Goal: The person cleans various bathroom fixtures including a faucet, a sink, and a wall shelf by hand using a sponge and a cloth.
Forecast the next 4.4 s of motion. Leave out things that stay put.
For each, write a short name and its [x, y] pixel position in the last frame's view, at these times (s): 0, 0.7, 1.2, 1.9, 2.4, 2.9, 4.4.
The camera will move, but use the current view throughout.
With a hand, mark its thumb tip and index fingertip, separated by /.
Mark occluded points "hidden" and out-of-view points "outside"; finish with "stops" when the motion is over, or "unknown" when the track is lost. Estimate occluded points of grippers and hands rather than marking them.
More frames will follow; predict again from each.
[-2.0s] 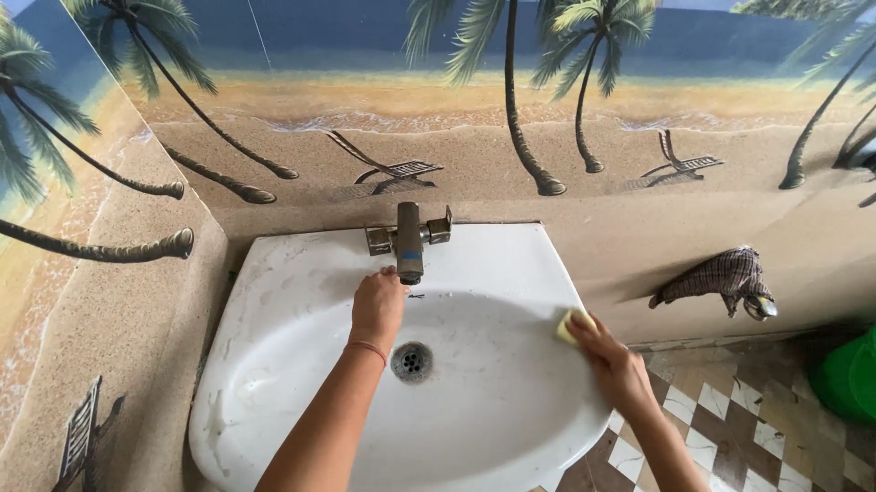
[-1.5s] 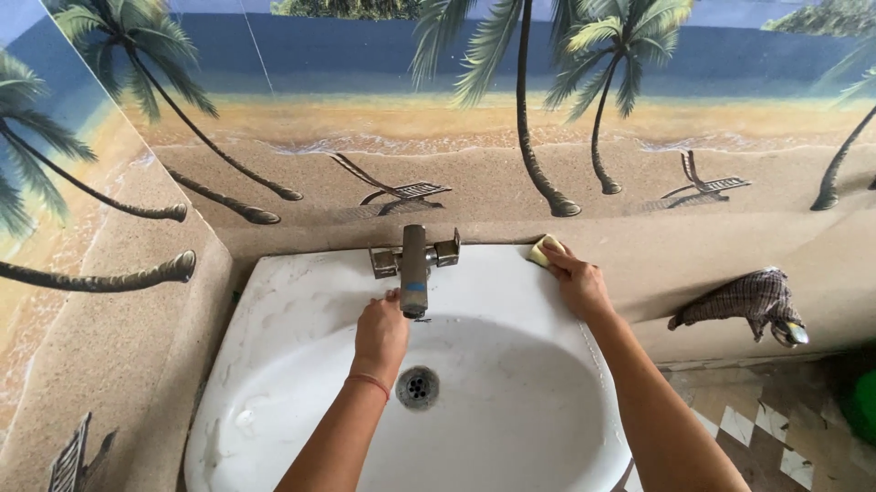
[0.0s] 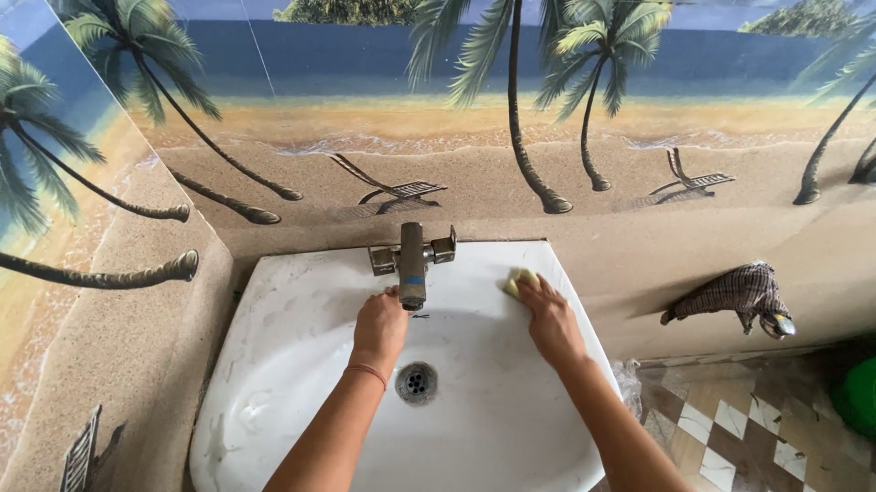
yellow and green sponge: [521, 284] [597, 391] outside outside [559, 433] [559, 416] [544, 422]
left hand: [400, 305]/[402, 304] [402, 308]/[406, 302] [375, 417]/[376, 389] [419, 469]/[411, 466] [474, 466]/[458, 470] [459, 450]/[446, 450] [466, 476]/[455, 468]
right hand: [541, 307]/[517, 283] [611, 423]/[587, 391] outside/[412, 490] outside [578, 457]/[557, 420] [559, 448]/[554, 406] [567, 442]/[546, 414]

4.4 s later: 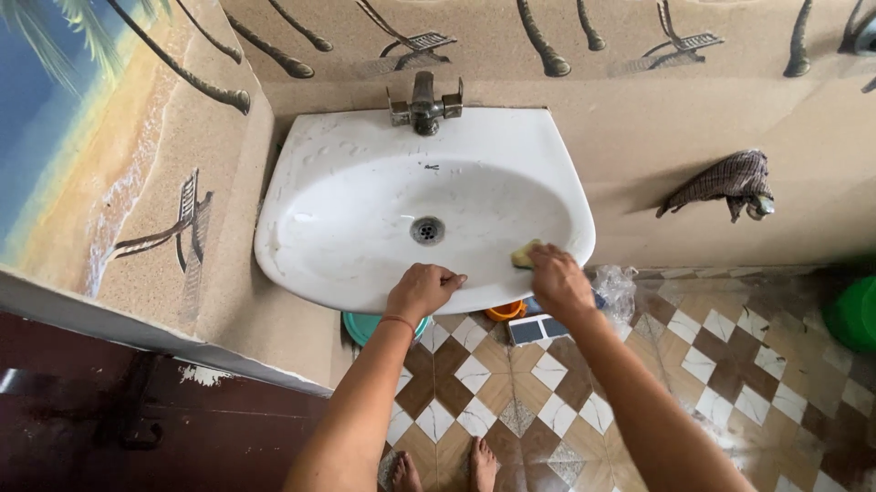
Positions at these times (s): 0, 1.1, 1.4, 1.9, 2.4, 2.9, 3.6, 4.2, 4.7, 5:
yellow and green sponge: [528, 256] [503, 248] [497, 247] [493, 256] [488, 265] [526, 250] [522, 246] [518, 242] [414, 260] [426, 260]
left hand: [464, 277]/[456, 280] [448, 249]/[435, 244] [452, 253]/[436, 248] [431, 268]/[432, 246] [427, 278]/[432, 271] [429, 276]/[431, 284] [422, 267]/[422, 256] [433, 275]/[434, 263] [402, 266]/[411, 262] [370, 250]/[372, 255]
right hand: [545, 267]/[531, 253] [450, 275]/[445, 267] [509, 256]/[495, 246] [439, 275]/[440, 277] [498, 262]/[486, 263] [518, 259]/[520, 255] [442, 278]/[432, 273] [531, 244]/[530, 243] [416, 277]/[426, 279] [375, 275]/[389, 278]

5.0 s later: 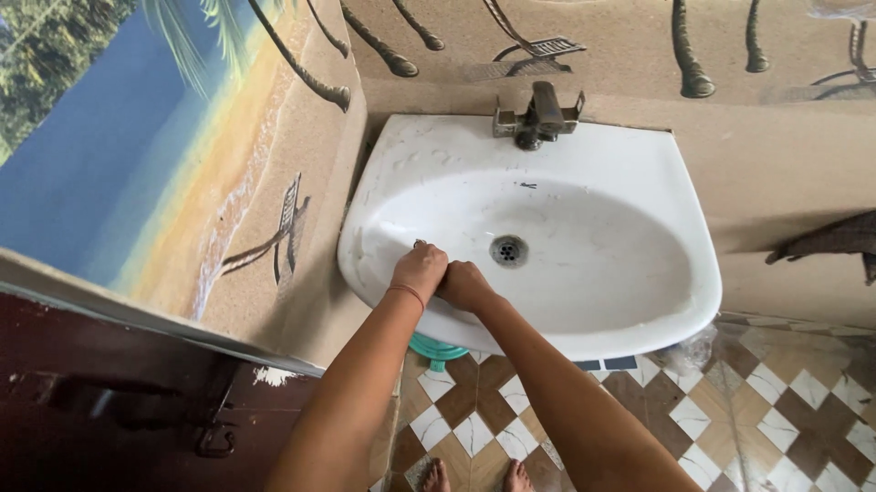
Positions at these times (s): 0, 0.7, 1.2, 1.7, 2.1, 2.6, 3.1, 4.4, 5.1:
yellow and green sponge: [488, 275] [516, 277] [426, 197] [599, 166] [465, 156] [490, 145] [504, 153] [502, 142] [503, 141]
left hand: [431, 260]/[431, 264] [413, 220]/[420, 206] [393, 197]/[397, 173] [401, 183]/[396, 190] [402, 183]/[400, 192] [401, 187]/[401, 190] [483, 169]/[493, 147] [479, 157]/[484, 142] [473, 156]/[486, 140]
right hand: [433, 286]/[447, 290] [509, 285]/[527, 271] [429, 223]/[432, 183] [583, 181]/[600, 159] [469, 170]/[473, 154] [485, 173]/[496, 141] [499, 175]/[503, 160] [497, 161]/[498, 146] [496, 160]/[496, 147]

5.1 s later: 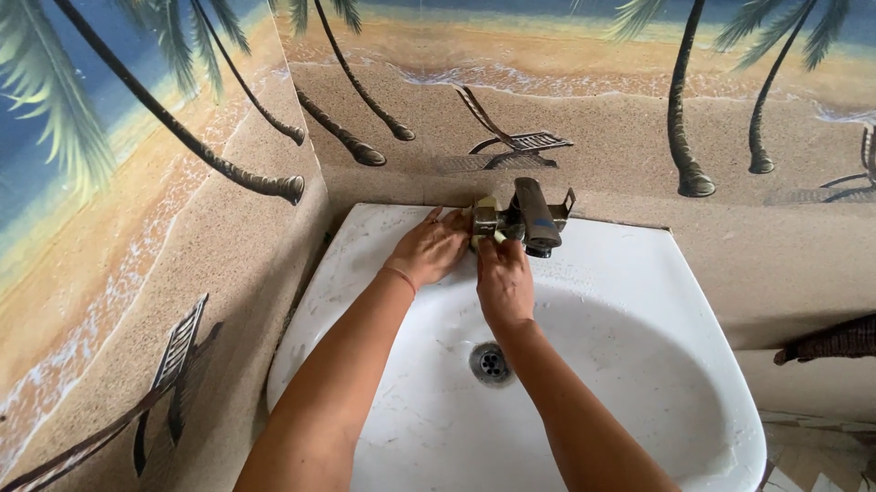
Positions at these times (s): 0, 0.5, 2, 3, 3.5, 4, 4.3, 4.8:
yellow and green sponge: [490, 232] [493, 249] [492, 217] [547, 252] [543, 251] [544, 242] [546, 233] [541, 246]
left hand: [456, 245]/[470, 225] [459, 263]/[472, 242] [462, 239]/[472, 214] [514, 295]/[525, 261] [518, 282]/[513, 269] [518, 276]/[521, 268] [523, 266]/[526, 254] [496, 275]/[502, 269]
right hand: [483, 254]/[482, 239] [489, 274]/[493, 253] [483, 255]/[483, 242] [541, 295]/[539, 256] [517, 278]/[539, 237] [538, 260]/[549, 237] [541, 250]/[540, 244] [527, 272]/[538, 241]

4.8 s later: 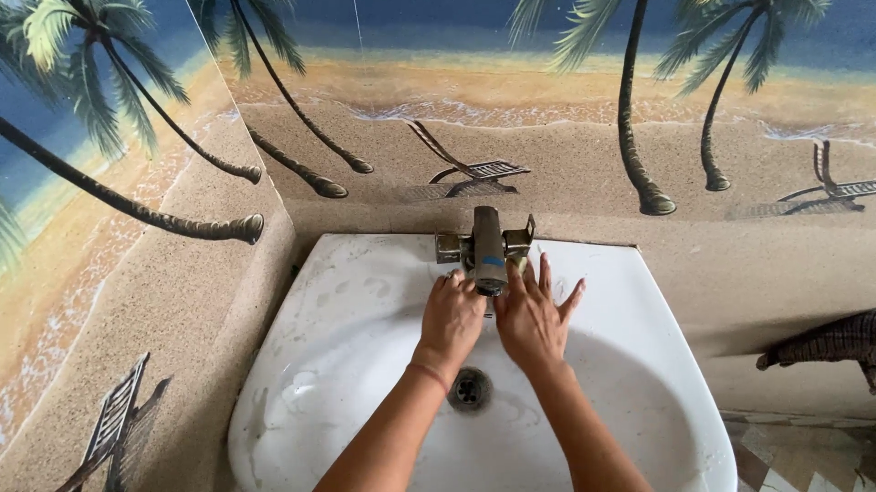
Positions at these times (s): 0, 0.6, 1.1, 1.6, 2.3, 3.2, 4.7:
yellow and green sponge: [517, 265] [487, 277] [421, 274] [355, 234] hidden hidden [472, 342]
left hand: [474, 297]/[480, 289] [473, 298]/[476, 290] [379, 298]/[386, 301] [337, 236]/[348, 230] [363, 269]/[374, 258] [315, 282]/[322, 293] [441, 236]/[451, 215]
right hand: [503, 293]/[515, 260] [494, 288]/[510, 266] [403, 296]/[429, 270] [323, 273]/[345, 234] [371, 301]/[372, 268] [306, 329]/[291, 304] [493, 329]/[461, 307]

